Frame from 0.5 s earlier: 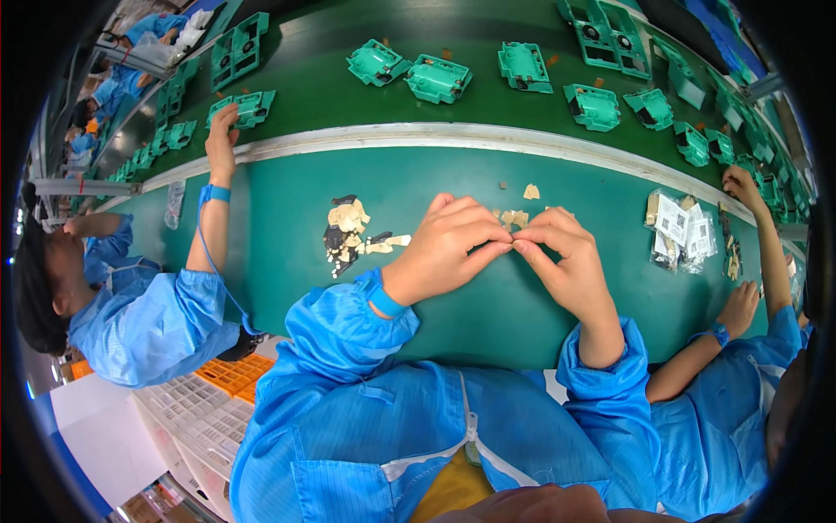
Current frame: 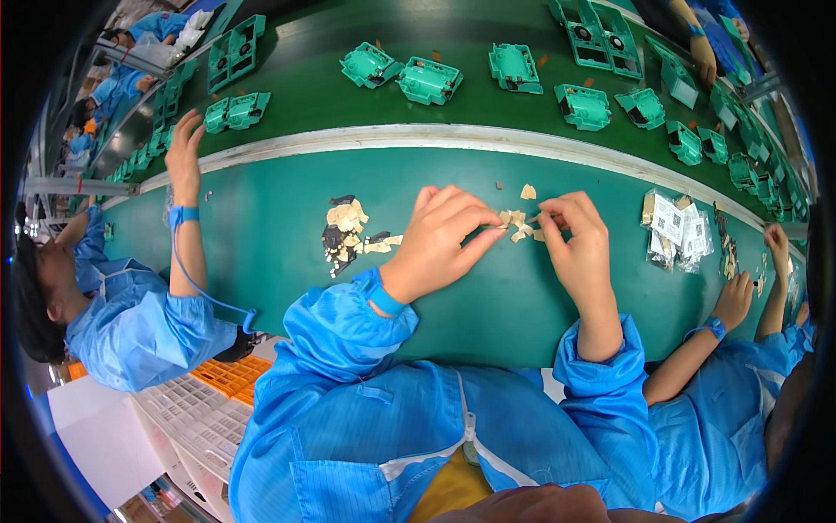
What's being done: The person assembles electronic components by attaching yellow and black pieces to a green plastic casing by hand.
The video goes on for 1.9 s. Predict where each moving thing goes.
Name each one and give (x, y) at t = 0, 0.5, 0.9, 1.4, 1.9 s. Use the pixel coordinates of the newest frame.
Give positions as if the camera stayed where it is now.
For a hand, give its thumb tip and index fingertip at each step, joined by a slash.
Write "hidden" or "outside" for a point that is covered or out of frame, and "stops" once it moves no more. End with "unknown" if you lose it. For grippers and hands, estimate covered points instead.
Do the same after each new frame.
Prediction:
small black adhesive piece: (504, 226) (519, 244) (523, 241) hidden hidden
left hand: (497, 237)/(495, 229) (506, 247)/(507, 239) (511, 248)/(512, 242) (514, 244)/(515, 230) (522, 246)/(526, 232)
right hand: (549, 217)/(549, 213) (521, 225)/(523, 251) (527, 238)/(525, 247) (740, 166)/(760, 153) (743, 176)/(762, 166)

